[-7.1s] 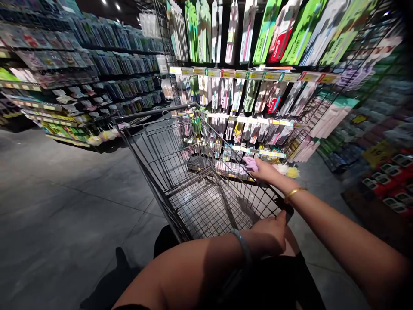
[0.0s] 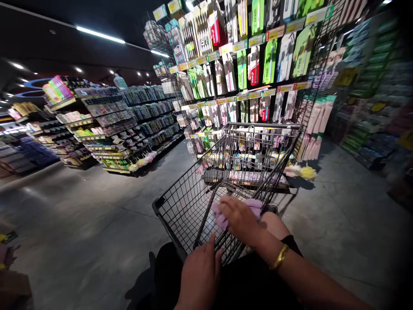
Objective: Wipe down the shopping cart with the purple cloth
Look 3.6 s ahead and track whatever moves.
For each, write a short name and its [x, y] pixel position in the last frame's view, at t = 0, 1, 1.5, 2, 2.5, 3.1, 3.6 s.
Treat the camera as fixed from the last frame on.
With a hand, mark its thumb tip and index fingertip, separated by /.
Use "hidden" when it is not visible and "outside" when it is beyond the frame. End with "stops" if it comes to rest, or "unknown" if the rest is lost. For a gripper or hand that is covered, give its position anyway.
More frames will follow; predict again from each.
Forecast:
purple cloth: [236, 212] [244, 194] [249, 188] [239, 189] [233, 187] [232, 183] [232, 180]
black wire shopping cart: [232, 189] [236, 189] [248, 184] [250, 183] [250, 182] [255, 179] [257, 177]
left hand: [218, 251]/[218, 241] [204, 250]/[198, 260] [203, 228]/[196, 237] [192, 212]/[186, 220] [181, 199]/[177, 208] [183, 191]/[181, 201] unknown
right hand: [228, 218]/[217, 209] [243, 198]/[247, 197] [243, 188]/[251, 186] [236, 189]/[242, 191] [227, 184]/[235, 191] [227, 181]/[234, 186] [228, 177]/[235, 183]

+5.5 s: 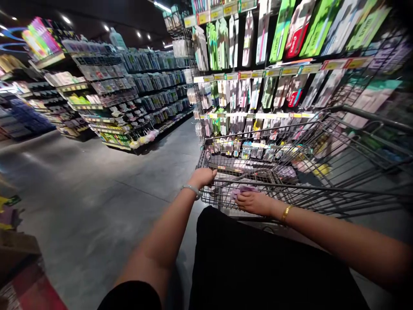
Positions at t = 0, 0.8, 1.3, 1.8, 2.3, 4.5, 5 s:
purple cloth: hidden [279, 190] [283, 195] [314, 184] [318, 187] hidden [314, 195]
black wire shopping cart: [287, 168] [306, 171] [303, 170] [302, 169] [304, 170] [300, 171] [297, 168]
left hand: [217, 171]/[210, 183] [272, 173]/[256, 182] [266, 172]/[252, 183] [265, 172]/[251, 183] [279, 171]/[262, 179] [315, 184]/[283, 187] [313, 183]/[283, 187]

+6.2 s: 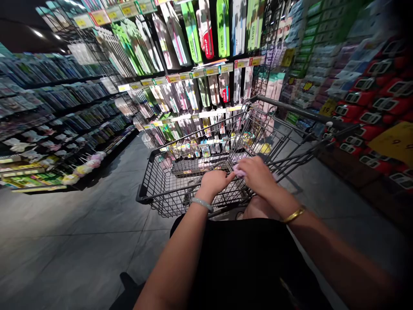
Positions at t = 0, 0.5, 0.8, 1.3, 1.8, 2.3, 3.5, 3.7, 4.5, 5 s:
purple cloth: [239, 171] [232, 171] [250, 173] [254, 168] [245, 174] [243, 182] [275, 163] [256, 162] [249, 169] [226, 175]
left hand: [237, 172]/[225, 183] [234, 173]/[226, 183] [237, 173]/[225, 183] [230, 171]/[224, 183] [228, 171]/[223, 182] [246, 184]/[237, 152] [270, 169]/[269, 156] [258, 170]/[256, 158] [245, 179]/[245, 165] [223, 183]/[224, 169]
right hand: [250, 171]/[242, 169] [235, 177]/[229, 169] [244, 163]/[248, 165] [245, 158]/[252, 159] [240, 161]/[246, 164] [233, 159]/[232, 162] [264, 148]/[269, 153] [262, 149]/[267, 154] [241, 152]/[244, 160] [239, 156]/[244, 163]

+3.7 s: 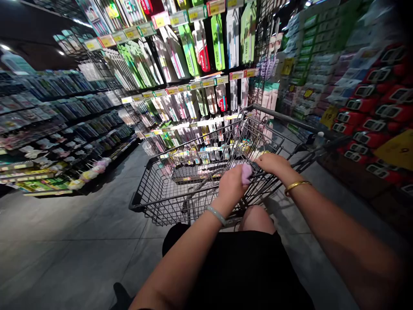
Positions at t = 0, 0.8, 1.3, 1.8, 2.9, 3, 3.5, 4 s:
purple cloth: [246, 174] [238, 181] [216, 187] [205, 190] [182, 196] [181, 197] [163, 201] [162, 204]
black wire shopping cart: [224, 171] [224, 172] [225, 170] [228, 169] [220, 170] [219, 171] [217, 173] [210, 177]
left hand: [248, 182]/[246, 169] [234, 191]/[235, 177] [212, 195]/[214, 180] [198, 198]/[202, 187] [176, 205]/[178, 195] [176, 205]/[178, 195] [161, 213]/[166, 201] [155, 210]/[159, 200]
right hand: [254, 160]/[260, 164] [231, 163]/[236, 171] [230, 166]/[236, 173] [231, 168]/[236, 173] [192, 182]/[205, 186] [192, 182]/[205, 186] [192, 183]/[205, 187] [162, 197]/[177, 199]

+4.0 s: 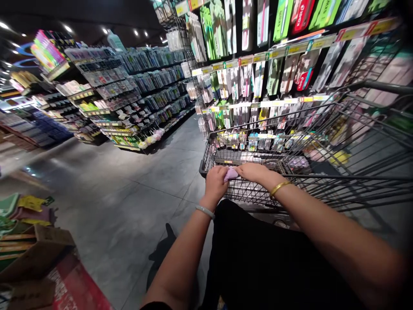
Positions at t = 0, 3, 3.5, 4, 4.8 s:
purple cloth: [230, 174] hidden [238, 189] [255, 190] [267, 187]
black wire shopping cart: [300, 158] [287, 157] [296, 158] stops
right hand: [233, 167]/[242, 173] [231, 169]/[243, 173] [233, 172]/[236, 167] [258, 193]/[248, 189] [268, 195]/[260, 194]

